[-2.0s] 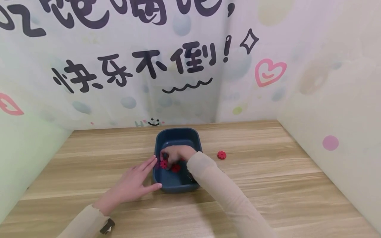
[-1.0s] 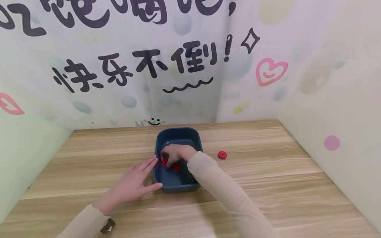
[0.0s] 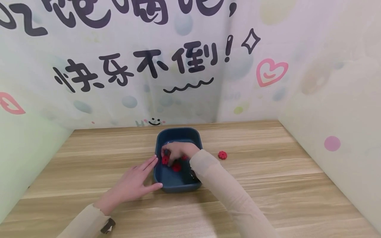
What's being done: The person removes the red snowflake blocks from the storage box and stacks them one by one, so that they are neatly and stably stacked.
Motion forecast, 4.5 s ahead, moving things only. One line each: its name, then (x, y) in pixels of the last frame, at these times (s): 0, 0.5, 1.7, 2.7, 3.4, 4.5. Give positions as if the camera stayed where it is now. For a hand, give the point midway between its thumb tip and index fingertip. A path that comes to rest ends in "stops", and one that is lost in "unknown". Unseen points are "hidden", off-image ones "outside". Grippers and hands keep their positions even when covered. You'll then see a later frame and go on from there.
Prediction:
red snowflake block: (166, 160) (175, 139) (222, 149) (224, 154) stops
right hand: (165, 160) (175, 141) (223, 151) stops

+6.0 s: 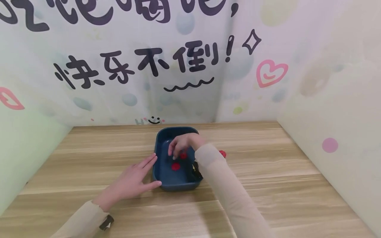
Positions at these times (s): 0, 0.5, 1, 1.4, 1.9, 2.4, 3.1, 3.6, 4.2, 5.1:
red snowflake block: (176, 167) (175, 166) (171, 163) (168, 161) (167, 161) (168, 161) (168, 150) (178, 141) (197, 139) (222, 150)
right hand: (171, 156) (174, 165) (172, 162) (168, 160) (168, 161) (166, 162) (166, 152) (176, 143) (196, 140) (220, 151)

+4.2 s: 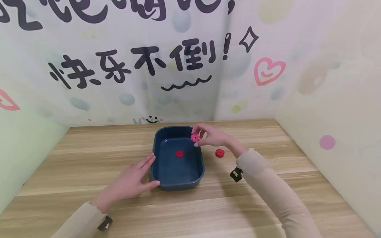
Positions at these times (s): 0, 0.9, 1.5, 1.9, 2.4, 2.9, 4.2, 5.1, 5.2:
red snowflake block: (195, 138) (220, 149) (222, 151) (221, 151) (220, 151) (220, 152) hidden (220, 152) (220, 152)
right hand: (193, 139) (218, 150) (220, 152) (220, 153) (219, 153) (218, 153) (175, 125) (177, 149) (177, 151)

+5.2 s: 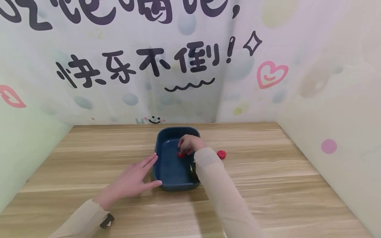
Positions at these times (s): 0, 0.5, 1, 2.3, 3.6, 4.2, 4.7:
red snowflake block: (181, 155) (179, 154) (178, 154) (178, 153) (205, 138) (223, 148) (224, 151)
right hand: (179, 151) (179, 154) (178, 154) (176, 154) (203, 139) (221, 149) (222, 153)

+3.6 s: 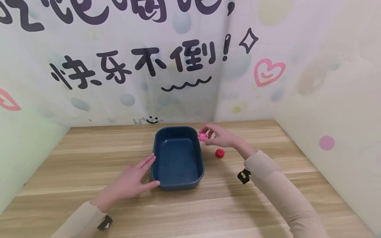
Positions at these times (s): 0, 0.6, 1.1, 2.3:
red snowflake block: (202, 137) (220, 147) (222, 150) (220, 152)
right hand: (201, 138) (219, 148) (220, 152) (219, 153)

